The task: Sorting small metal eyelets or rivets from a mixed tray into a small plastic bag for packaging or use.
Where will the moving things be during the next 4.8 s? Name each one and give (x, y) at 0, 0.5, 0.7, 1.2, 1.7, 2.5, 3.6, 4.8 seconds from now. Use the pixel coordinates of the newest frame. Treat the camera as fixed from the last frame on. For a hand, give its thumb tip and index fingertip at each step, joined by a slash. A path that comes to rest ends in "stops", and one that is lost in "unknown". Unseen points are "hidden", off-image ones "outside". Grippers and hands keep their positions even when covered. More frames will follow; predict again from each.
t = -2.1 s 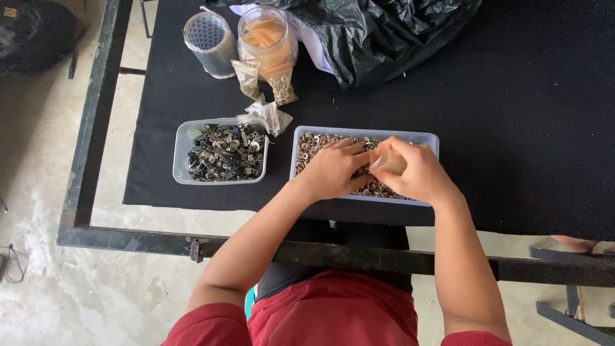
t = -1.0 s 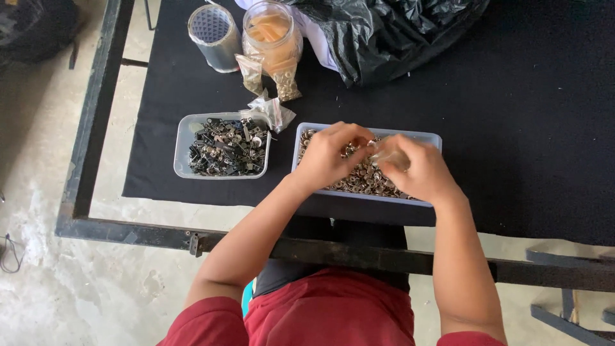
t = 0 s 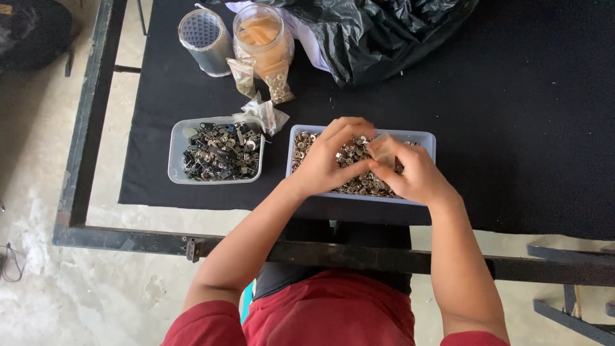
small clear plastic bag: (382, 151) (338, 124) (339, 120) (330, 127) (341, 137) (347, 153) (345, 158) (346, 143)
left hand: (377, 162)/(376, 135) (335, 126)/(341, 114) (336, 127)/(342, 123) (326, 128)/(332, 132) (340, 144)/(340, 143) (354, 161)/(352, 147) (355, 165)/(353, 151) (353, 152)/(350, 131)
right hand: (368, 163)/(369, 155) (350, 190)/(351, 162) (359, 173)/(358, 166) (320, 189)/(321, 168) (349, 171)/(349, 168) (369, 151)/(363, 146) (375, 154)/(372, 147) (349, 186)/(349, 166)

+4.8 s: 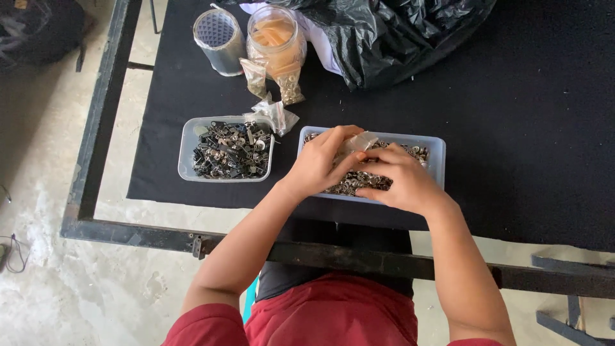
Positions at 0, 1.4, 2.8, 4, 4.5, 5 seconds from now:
small clear plastic bag: (357, 146) (361, 152) (386, 162) (379, 165) (363, 143) (357, 141)
left hand: (363, 155)/(361, 134) (366, 161)/(364, 142) (389, 175)/(394, 157) (381, 178)/(386, 156) (373, 152)/(375, 136) (366, 150)/(367, 134)
right hand: (358, 189)/(359, 169) (377, 181)/(379, 160) (412, 164)/(410, 154) (398, 159)/(393, 155) (397, 165)/(390, 174) (362, 181)/(362, 173)

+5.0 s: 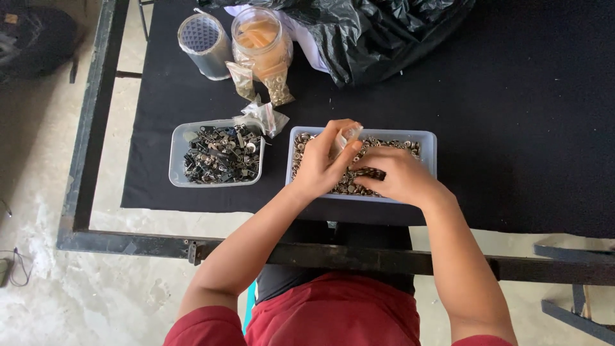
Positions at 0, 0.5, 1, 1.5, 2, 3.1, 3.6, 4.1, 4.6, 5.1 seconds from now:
small clear plastic bag: (346, 139) (352, 143) (354, 146) (364, 154) (362, 162) (359, 150) (361, 175) (360, 178) (359, 173) (354, 168)
left hand: (355, 147)/(356, 132) (363, 151)/(361, 136) (365, 153)/(363, 138) (372, 164)/(371, 145) (373, 172)/(374, 150) (366, 160)/(366, 140) (366, 173)/(379, 163) (363, 172)/(380, 167) (360, 168)/(374, 165) (366, 168)/(372, 162)
right hand: (353, 179)/(353, 171) (373, 156)/(370, 149) (377, 150)/(372, 142) (380, 149)/(382, 142) (376, 153)/(377, 148) (378, 157)/(381, 139) (374, 176)/(382, 131) (379, 175)/(382, 119) (380, 173)/(378, 125) (382, 169)/(373, 134)

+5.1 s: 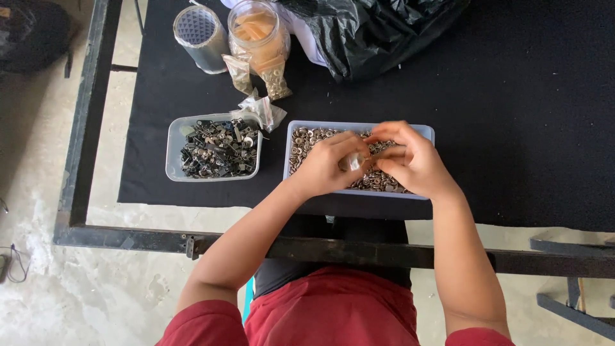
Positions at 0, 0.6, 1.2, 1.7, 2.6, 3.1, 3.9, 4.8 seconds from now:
small clear plastic bag: (352, 161) (353, 156) (361, 151) (380, 152) (393, 155) (386, 157) (391, 150) (394, 153)
left hand: (364, 162)/(370, 156) (361, 159)/(369, 133) (364, 154)/(378, 136) (375, 160)/(366, 113) (360, 164)/(366, 140) (363, 161)/(368, 144) (361, 159)/(367, 153) (352, 154)/(365, 143)
right hand: (380, 163)/(371, 128) (374, 151)/(379, 144) (381, 141)/(380, 134) (373, 157)/(369, 148) (372, 159)/(375, 142) (375, 161)/(373, 154) (381, 157)/(381, 138) (385, 152)/(381, 150)

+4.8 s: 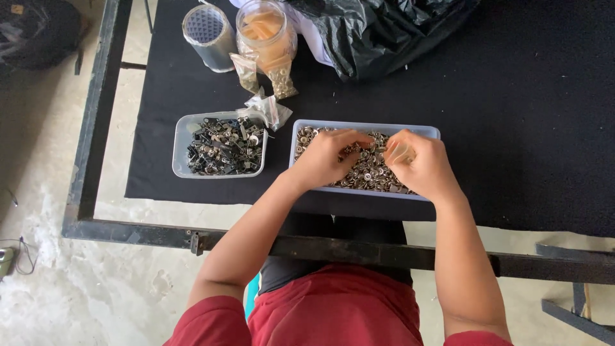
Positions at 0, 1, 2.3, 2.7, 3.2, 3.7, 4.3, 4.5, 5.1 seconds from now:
small clear plastic bag: (400, 154) (401, 159) (403, 158) (406, 156) (386, 157) (400, 145) (411, 139) (404, 142) (390, 155)
left hand: (358, 154)/(371, 143) (381, 161)/(384, 147) (380, 159)/(381, 147) (377, 158)/(380, 149) (370, 145)/(374, 140) (363, 133)/(366, 115) (365, 154)/(370, 145) (369, 157)/(371, 149) (370, 160)/(376, 152)
right hand: (391, 153)/(386, 151) (378, 153)/(380, 159) (382, 154)/(379, 152) (387, 150)/(384, 150) (370, 157)/(375, 143) (380, 146)/(388, 141) (391, 135)/(401, 140) (382, 139)/(395, 140) (372, 153)/(376, 151)

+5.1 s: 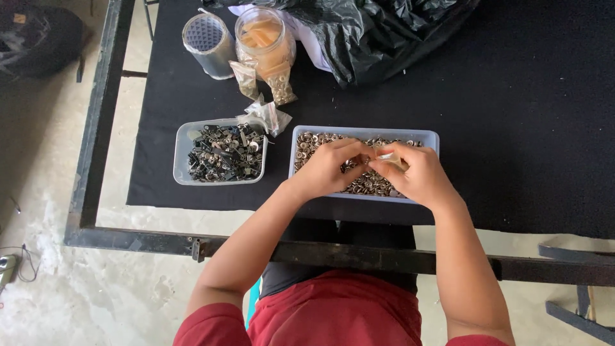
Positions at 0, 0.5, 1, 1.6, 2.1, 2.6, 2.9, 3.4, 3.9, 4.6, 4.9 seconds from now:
small clear plastic bag: (389, 161) (397, 151) (379, 161) (397, 154) (393, 154) (389, 167) (388, 167) (379, 162) (393, 157) (396, 150) (395, 151)
left hand: (369, 166)/(374, 157) (364, 156)/(367, 150) (370, 160)/(372, 157) (346, 159)/(353, 148) (363, 161)/(365, 157) (367, 166)/(368, 164) (366, 161)/(370, 159) (362, 154)/(366, 148) (355, 146)/(363, 140) (347, 156)/(351, 147) (353, 151)/(359, 147)
right hand: (371, 159)/(375, 157) (384, 153)/(386, 137) (370, 166)/(379, 165) (378, 151)/(388, 151) (377, 152)/(386, 150) (376, 164)/(374, 163) (376, 165)/(371, 161) (365, 173)/(373, 153) (373, 157)/(381, 151) (378, 149)/(385, 146) (378, 149)/(385, 145)

